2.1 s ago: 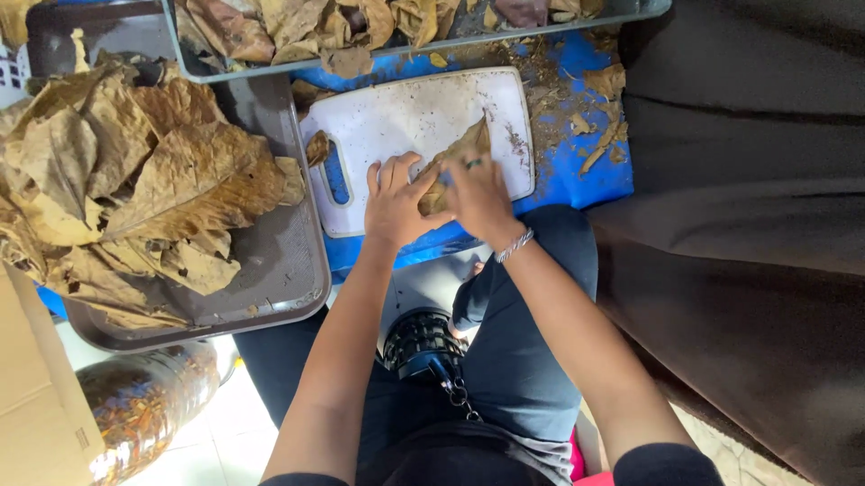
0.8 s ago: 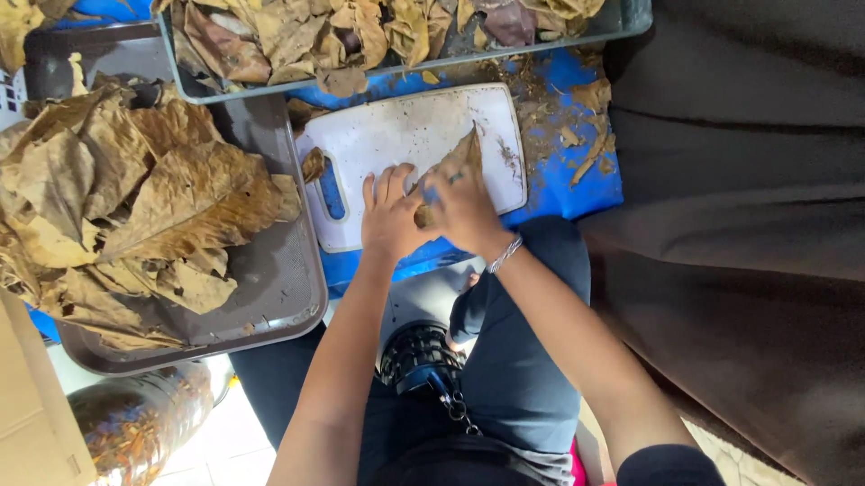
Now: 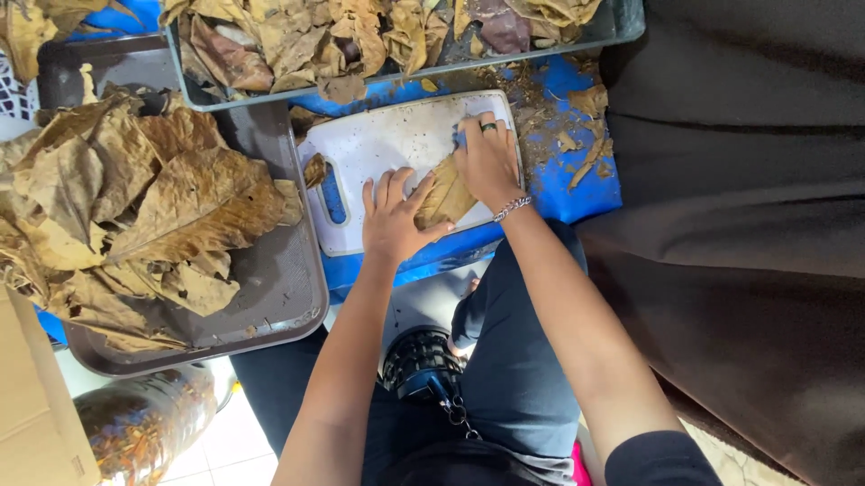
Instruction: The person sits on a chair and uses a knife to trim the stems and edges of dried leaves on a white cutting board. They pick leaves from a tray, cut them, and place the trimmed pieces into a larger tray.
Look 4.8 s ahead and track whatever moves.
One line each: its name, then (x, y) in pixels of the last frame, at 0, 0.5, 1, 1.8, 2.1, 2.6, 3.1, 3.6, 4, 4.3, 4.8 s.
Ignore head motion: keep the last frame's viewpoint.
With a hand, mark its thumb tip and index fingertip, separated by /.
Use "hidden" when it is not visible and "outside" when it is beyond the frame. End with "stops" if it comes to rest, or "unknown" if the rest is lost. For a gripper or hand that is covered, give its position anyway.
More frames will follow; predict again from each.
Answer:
rounded tan dried leaf: (447, 186) (444, 186) (441, 184) (449, 167) (447, 169) (444, 167) (441, 166) (428, 187) (435, 195) (447, 196) (420, 193)
small blue cloth: (459, 138) (453, 152) (448, 177) (429, 205) (426, 209) (422, 204) (434, 196) (442, 196) (420, 202) (420, 216) (432, 191)
left hand: (446, 226)/(429, 180) (446, 224)/(427, 173) (427, 200)/(427, 182) (414, 200)/(407, 195) (414, 200)/(408, 196) (413, 198)/(405, 196) (407, 188)/(402, 185) (399, 195)/(398, 180) (405, 205)/(390, 206) (389, 200)/(387, 205) (395, 198)/(391, 196)
right hand: (457, 155)/(458, 138) (456, 166)/(452, 150) (449, 187)/(449, 176) (436, 215)/(427, 200) (433, 211)/(428, 199) (430, 205)/(424, 194) (437, 199)/(433, 190) (444, 197)/(441, 198) (421, 208)/(418, 202) (417, 216)/(413, 215) (432, 195)/(430, 180)

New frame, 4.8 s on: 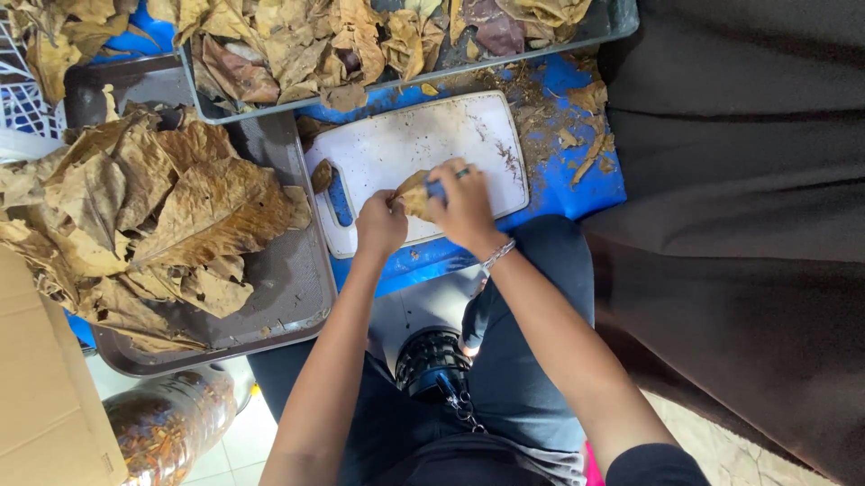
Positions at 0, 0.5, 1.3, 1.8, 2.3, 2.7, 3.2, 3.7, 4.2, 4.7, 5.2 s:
rounded tan dried leaf: (424, 193) (426, 183) (425, 178) (426, 173) (440, 169) (441, 171) (437, 178) (420, 134) (443, 158) (440, 163) (439, 175)
small blue cloth: (435, 190) (452, 163) (436, 177) (428, 181) (403, 171) (392, 185) (504, 129) (528, 138) (419, 189) (409, 193) (415, 163)
left hand: (399, 199)/(396, 197) (395, 195)/(391, 199) (396, 204)/(389, 206) (396, 202)/(389, 205) (398, 202)/(389, 206) (400, 202)/(390, 207) (400, 201)/(394, 203) (403, 172)/(416, 178) (419, 208)/(416, 204) (416, 212)/(402, 206) (415, 212)/(403, 222)
right hand: (435, 194)/(432, 179) (448, 174)/(448, 158) (437, 189)/(439, 170) (432, 192)/(432, 173) (411, 178)/(403, 163) (398, 192)/(390, 177) (500, 130)/(505, 117) (528, 134)/(533, 128) (427, 192)/(420, 177) (422, 191)/(414, 177) (418, 170)/(410, 143)

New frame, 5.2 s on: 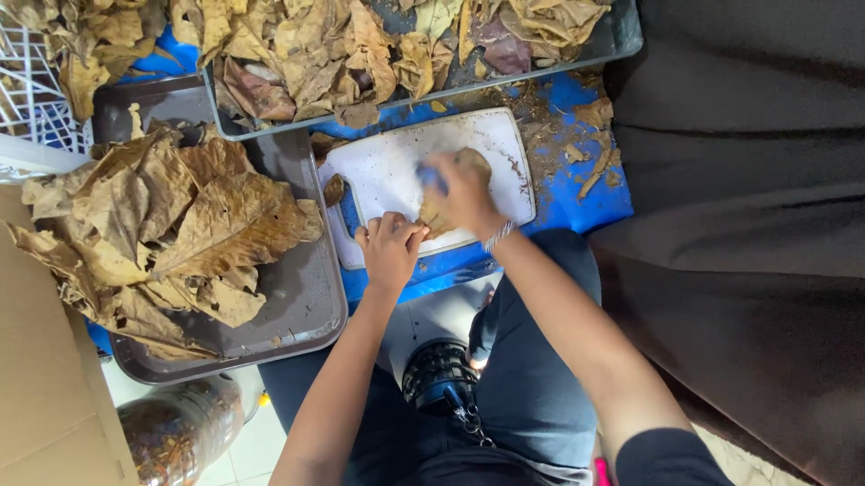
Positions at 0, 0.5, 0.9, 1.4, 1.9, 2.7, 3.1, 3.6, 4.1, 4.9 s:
small blue cloth: (430, 177) (439, 173) (446, 171) (437, 187) (439, 193) (480, 174) (457, 168) (428, 162) (412, 195) (427, 187)
left hand: (429, 224)/(417, 233) (420, 225)/(417, 234) (415, 226)/(415, 231) (408, 227)/(412, 231) (409, 234)/(405, 240) (408, 233)/(405, 239) (407, 233)/(403, 237) (408, 233)/(403, 237) (406, 232)/(403, 237) (406, 226)/(403, 232)
right hand: (433, 183)/(426, 158) (452, 191)/(448, 161) (458, 192)/(444, 164) (448, 202)/(436, 177) (444, 207)/(440, 179) (464, 194)/(458, 181) (444, 183)/(449, 171) (432, 187)/(428, 170) (423, 211)/(414, 197) (432, 206)/(431, 196)

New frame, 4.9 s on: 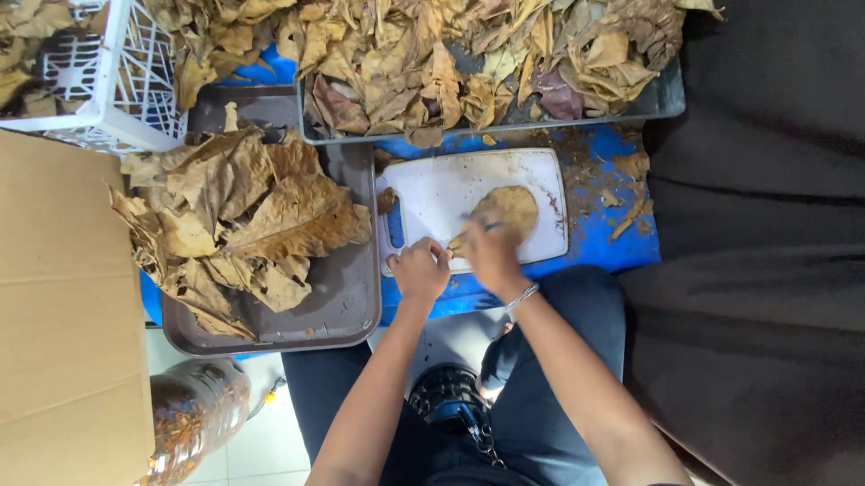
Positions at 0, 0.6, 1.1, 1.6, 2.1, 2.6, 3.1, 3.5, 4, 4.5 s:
rounded tan dried leaf: (503, 216) (506, 222) (505, 220) (502, 221) (493, 226) (474, 203) (495, 200) (493, 187) (463, 201) (231, 190)
small blue cloth: (468, 220) (464, 226) (460, 232) (463, 227) (524, 190) (530, 252) (534, 246) (536, 242) (538, 243) (529, 244)
left hand: (442, 254)/(439, 259) (447, 257)/(442, 262) (446, 258)/(442, 263) (445, 259)/(441, 264) (448, 258)/(443, 262) (452, 256)/(447, 259) (471, 256)/(465, 262) (489, 242)/(469, 244) (431, 263)/(429, 269) (243, 261)/(235, 263)
right hand: (470, 238)/(471, 229) (462, 250)/(459, 241) (463, 238)/(466, 237) (468, 242)/(469, 235) (517, 193)/(518, 187) (528, 251)/(528, 253) (535, 243)/(536, 243) (537, 238)/(539, 239) (541, 236)/(543, 238) (531, 235)/(533, 237)

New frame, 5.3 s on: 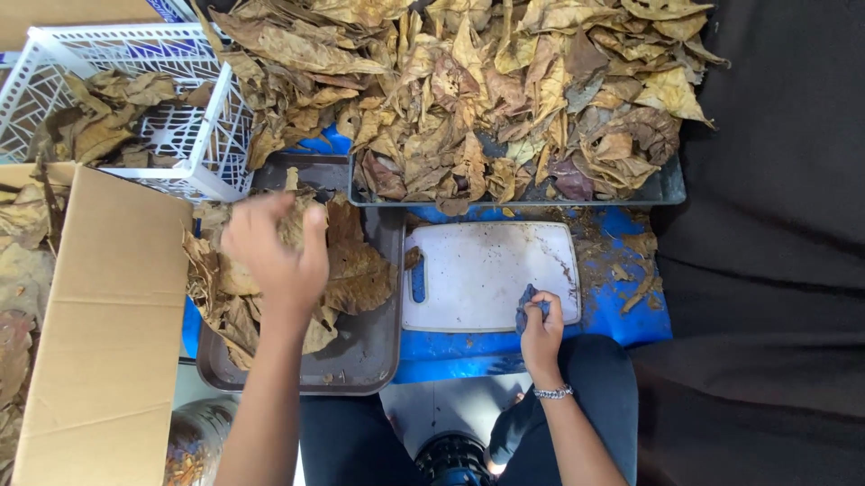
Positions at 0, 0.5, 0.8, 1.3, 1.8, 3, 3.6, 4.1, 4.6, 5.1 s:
small blue cloth: (528, 308) (526, 300) (526, 296) (526, 296) (528, 296) (511, 315) (512, 316) (513, 313) (516, 323) (515, 315)
narrow pointed dried leaf: hidden hidden hidden hidden (324, 36) (494, 286) (496, 286) (499, 287) (500, 291) (495, 281)
left hand: (326, 205)/(301, 196) (310, 77)/(286, 38) (315, 88)/(293, 46) (314, 78)/(309, 20) (326, 56)/(313, 49) (489, 298)/(483, 307) (486, 296)/(476, 300) (485, 296)/(472, 292) (489, 292)/(476, 295) (485, 285)/(476, 292)
right hand: (531, 302)/(531, 302) (528, 299)/(527, 295) (527, 297)/(526, 292) (527, 296)/(526, 291) (527, 295)/(527, 290) (514, 307)/(504, 288) (514, 300)/(510, 293) (511, 302)/(511, 296) (515, 300)/(511, 298) (516, 298)/(515, 288)

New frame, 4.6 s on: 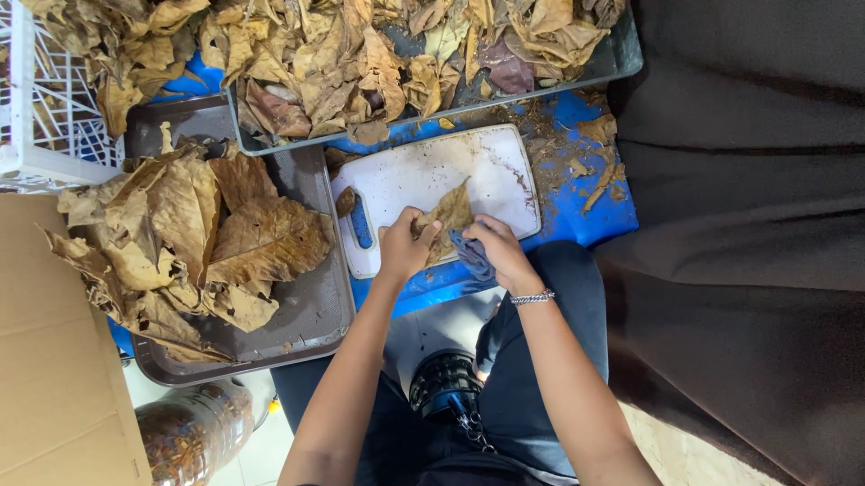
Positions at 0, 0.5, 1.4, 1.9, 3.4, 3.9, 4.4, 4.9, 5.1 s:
small blue cloth: (472, 252) (467, 246) (473, 234) (462, 188) (472, 177) (444, 216) (457, 217) (457, 203) (455, 194)
left hand: (438, 221)/(424, 227) (431, 215)/(424, 223) (437, 214)/(424, 217) (445, 225)/(439, 208) (455, 238)/(439, 213) (443, 231)/(434, 212) (454, 237)/(439, 217) stops
right hand: (466, 228)/(463, 225) (466, 225)/(463, 214) (467, 229)/(480, 213) (458, 198)/(454, 184) (470, 191)/(466, 176) (438, 227)/(443, 194) (452, 230)/(447, 206) (462, 226)/(447, 202) (446, 201)/(451, 191)

